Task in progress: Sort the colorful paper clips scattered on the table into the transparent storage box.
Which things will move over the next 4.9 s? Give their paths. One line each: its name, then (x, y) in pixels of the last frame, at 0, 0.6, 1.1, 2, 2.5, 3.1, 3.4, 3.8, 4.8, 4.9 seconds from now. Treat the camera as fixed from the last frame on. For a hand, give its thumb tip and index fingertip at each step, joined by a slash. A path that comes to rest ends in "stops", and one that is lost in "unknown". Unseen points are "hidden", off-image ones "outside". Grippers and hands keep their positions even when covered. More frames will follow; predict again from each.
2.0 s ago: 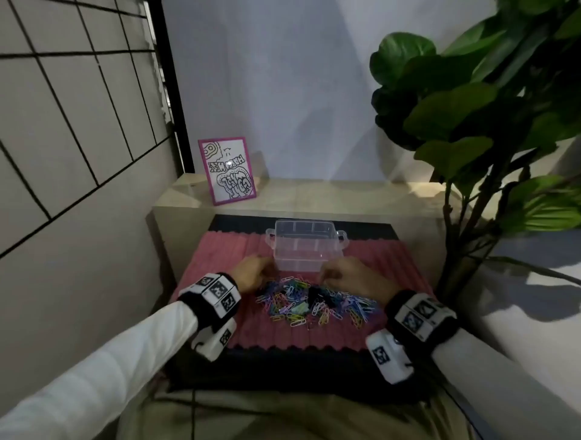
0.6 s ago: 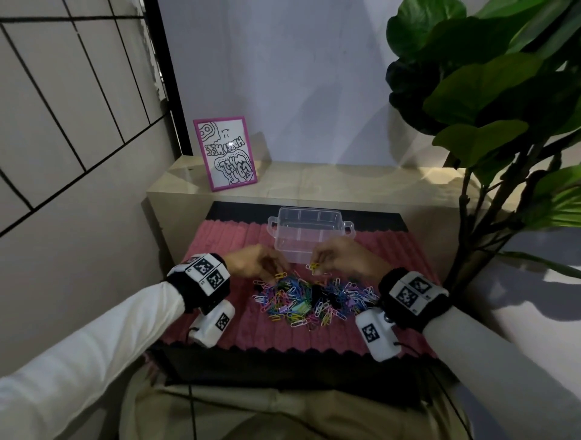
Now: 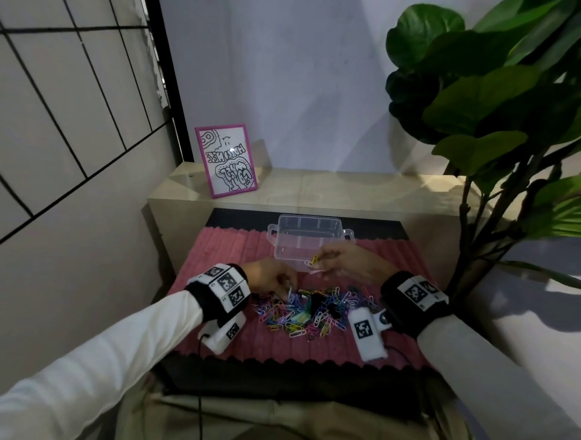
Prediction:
yellow paper clip: (314, 260) (296, 234) hidden hidden hidden hidden hidden hidden hidden hidden
blue paper clip: hidden hidden hidden hidden hidden (271, 281) (270, 265) (279, 240) hidden hidden
pink paper clip: hidden hidden hidden hidden hidden (294, 253) (292, 237) hidden hidden hidden
left hand: (288, 296)/(293, 288) (281, 278)/(287, 275) (282, 279)/(289, 276) (270, 247)/(279, 243) (267, 301)/(269, 283) (265, 284)/(268, 281) (258, 269)/(262, 268) (269, 242)/(273, 238) (259, 315)/(273, 292) (259, 313)/(272, 290)
right hand: (314, 267)/(313, 266) (297, 238)/(295, 236) (318, 228)/(310, 229) (303, 248)/(296, 247) (288, 288)/(284, 286) (301, 259)/(298, 254) (297, 242)/(291, 238) (280, 296)/(271, 286) (296, 277)/(294, 273) (299, 278)/(296, 274)

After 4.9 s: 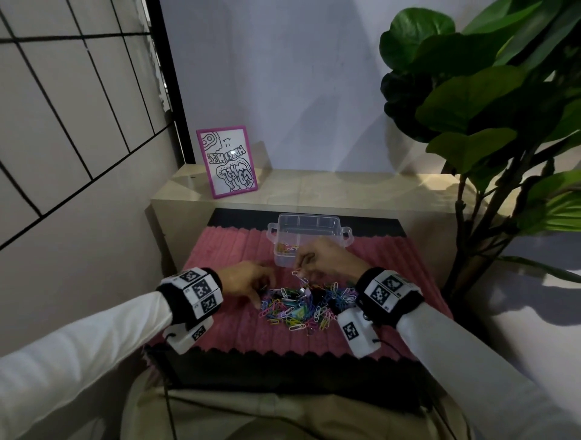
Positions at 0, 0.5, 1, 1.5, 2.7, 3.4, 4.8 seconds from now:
white paper clip: (298, 275) (301, 237) hidden hidden hidden hidden hidden
pale pink paper clip: hidden (254, 287) (252, 302) (246, 293) (244, 303) (270, 244) hidden
left hand: (260, 308)/(272, 286) (248, 293)/(259, 281) (247, 299)/(258, 287) (242, 283)/(249, 280) (258, 302)/(260, 296) (280, 242)/(282, 236) (249, 306)/(252, 290)
right hand: (298, 274)/(295, 270) (300, 229)/(296, 227) (286, 264)/(279, 264) (265, 293)/(265, 287) (302, 239)/(297, 235) (266, 292)/(262, 290) (298, 239)/(289, 235)

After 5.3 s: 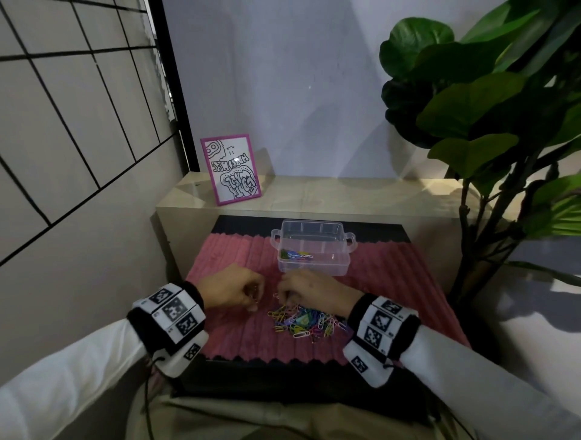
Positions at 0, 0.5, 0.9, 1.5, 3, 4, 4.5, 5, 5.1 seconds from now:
yellow paper clip: hidden hidden hidden hidden hidden (268, 298) (266, 258) (296, 244) hidden
left hand: (257, 307)/(260, 296) (283, 319)/(285, 309) (277, 313)/(279, 301) (264, 281)/(267, 272) (279, 311)/(290, 302) (265, 299)/(270, 293) (263, 257)/(265, 254) (286, 238)/(297, 233) (289, 242)/(298, 241)
right hand: (288, 298)/(284, 300) (312, 248)/(309, 248) (296, 242)/(289, 242) (287, 306)/(285, 305) (302, 236)/(296, 233) (300, 280)/(299, 276) (302, 246)/(296, 233) (292, 303)/(284, 293) (292, 302)/(286, 297)

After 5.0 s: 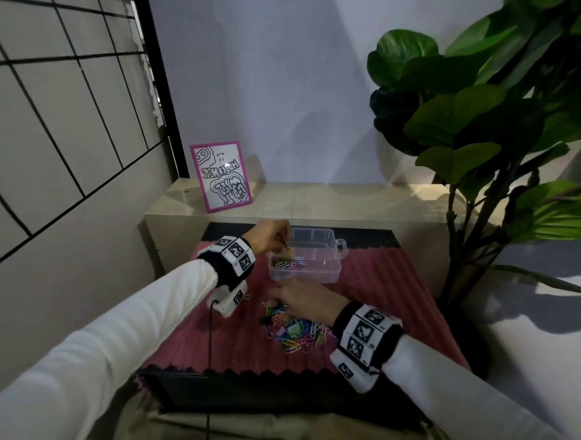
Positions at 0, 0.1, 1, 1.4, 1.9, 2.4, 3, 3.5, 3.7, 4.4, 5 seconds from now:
left hand: (277, 246)/(288, 241) (280, 250)/(289, 248) (283, 329)/(291, 308) (277, 316)/(280, 308) (268, 307)/(272, 300) (273, 257)/(284, 251) (267, 250)/(279, 245) (274, 295)/(284, 295) (283, 294)/(287, 287) (279, 307)/(281, 303) (272, 283)/(275, 281)
right hand: (284, 312)/(275, 302) (284, 311)/(277, 306) (298, 251)/(294, 247) (289, 277)/(284, 276) (295, 309)/(287, 308) (311, 293)/(310, 288) (308, 254)/(308, 250) (305, 255)/(297, 258) (299, 292)/(297, 288) (302, 275)/(300, 271) (304, 274)/(298, 275)

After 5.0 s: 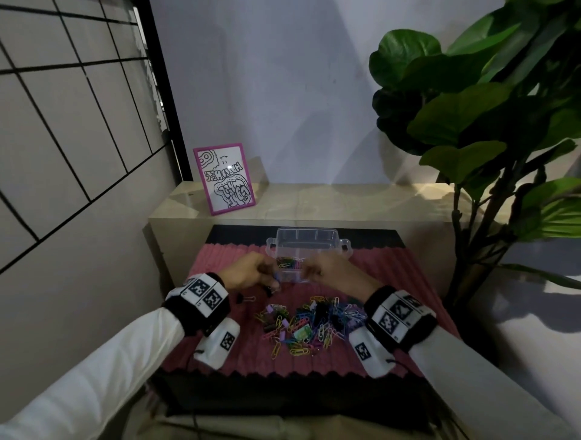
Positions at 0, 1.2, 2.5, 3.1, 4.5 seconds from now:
yellow paper clip: hidden hidden (259, 329) (258, 280) hidden
left hand: (277, 285)/(280, 283) (269, 277)/(278, 278) (264, 324)/(273, 319) (261, 277)/(264, 271) (278, 293)/(283, 286)
right hand: (309, 275)/(303, 276) (315, 273)/(312, 271) (320, 324)/(317, 318) (302, 243)/(300, 243) (300, 273)/(295, 271)

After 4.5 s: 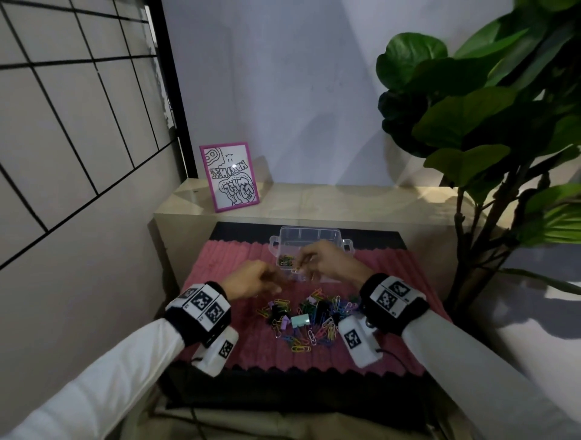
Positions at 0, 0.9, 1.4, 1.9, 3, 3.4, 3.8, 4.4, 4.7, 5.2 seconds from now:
yellow paper clip: hidden hidden (312, 275) (306, 263) hidden hidden hidden hidden hidden hidden
black binder clip: hidden (270, 323) (268, 298) (264, 285) (292, 285) (264, 279) (249, 314) hidden hidden hidden
bunch of yellow and green paper clips: hidden hidden (279, 300) (275, 280) (306, 284) (314, 266) hidden hidden hidden hidden
pale paper clips: hidden hidden hidden (279, 302) (279, 302) (279, 302) (279, 302) (288, 297) (287, 271) (300, 251)
yellow paper clip: hidden hidden hidden hidden hidden hidden hidden (307, 293) (318, 271) (320, 275)
left hand: (281, 290)/(286, 283) (269, 322)/(275, 311) (271, 293)/(273, 289) (267, 282)/(268, 278) (296, 284)/(302, 259) (262, 282)/(268, 276) (256, 299)/(266, 289) (279, 300)/(286, 292) (288, 272)/(293, 265) (298, 251)/(302, 246)
right hand: (303, 271)/(298, 268) (320, 286)/(315, 291) (315, 276)/(314, 271) (306, 263)/(304, 262) (302, 256)/(287, 260) (307, 256)/(299, 258) (304, 251)/(296, 245) (307, 304)/(302, 296) (317, 278)/(315, 273) (317, 282)/(319, 279)

